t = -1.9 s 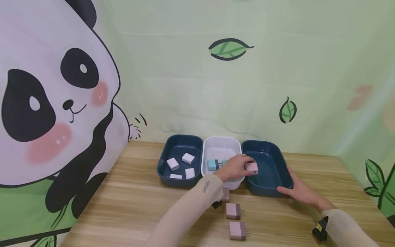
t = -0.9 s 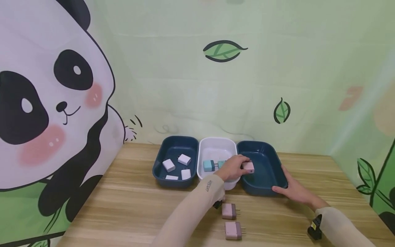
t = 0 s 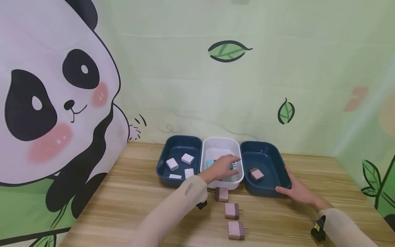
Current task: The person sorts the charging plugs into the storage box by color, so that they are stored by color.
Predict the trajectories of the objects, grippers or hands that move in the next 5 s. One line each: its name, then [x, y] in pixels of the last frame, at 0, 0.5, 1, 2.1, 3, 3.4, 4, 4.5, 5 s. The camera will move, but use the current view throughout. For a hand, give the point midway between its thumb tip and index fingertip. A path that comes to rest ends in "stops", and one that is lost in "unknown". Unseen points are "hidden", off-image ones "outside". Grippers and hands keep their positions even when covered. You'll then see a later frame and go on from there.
pink charging plug: [232, 211] [232, 211] [232, 211] [232, 211] [228, 207] [229, 200] [234, 189] [243, 178] [251, 175]
left hand: [234, 162] [228, 176] [227, 198] [228, 205] [224, 200] [225, 194] [229, 183] [239, 174] [247, 170]

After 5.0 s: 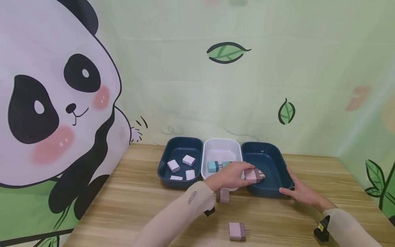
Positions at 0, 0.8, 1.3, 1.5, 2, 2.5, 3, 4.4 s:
pink charging plug: [252, 176] [259, 177] [259, 178] [259, 179] [259, 179] [256, 182] stops
left hand: [247, 171] [254, 172] [255, 172] [255, 173] [255, 174] [246, 170] [230, 181] [221, 195]

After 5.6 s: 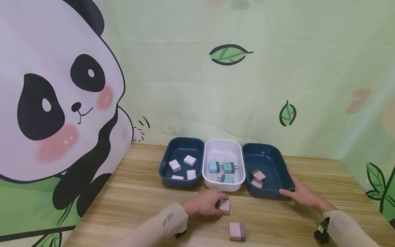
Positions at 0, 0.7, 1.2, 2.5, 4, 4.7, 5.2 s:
pink charging plug: [223, 205] [233, 195] [242, 185] [259, 172] [267, 179] [270, 181] [270, 185]
left hand: [221, 200] [231, 190] [239, 181] [254, 169] [261, 175] [264, 177] [265, 177]

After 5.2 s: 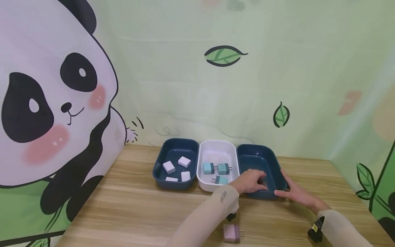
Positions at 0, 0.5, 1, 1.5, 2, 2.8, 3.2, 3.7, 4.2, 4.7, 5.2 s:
pink charging plug: [231, 233] [231, 233] [231, 233] [231, 233] [231, 232] [232, 222] [236, 211] [241, 193] [244, 179] [247, 173] [249, 171]
left hand: [259, 178] [247, 174] [237, 195] [230, 220] [229, 225] [227, 216] [231, 205] [236, 188] [239, 175] [242, 169] [244, 167]

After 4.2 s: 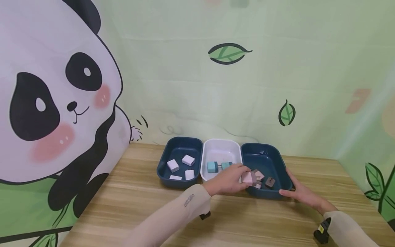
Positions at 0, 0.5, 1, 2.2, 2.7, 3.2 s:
pink charging plug: [249, 178] [251, 172] [253, 170] [251, 164] [250, 160] [250, 160]
left hand: [244, 174] [246, 168] [248, 166] [244, 160] [234, 163] [222, 169]

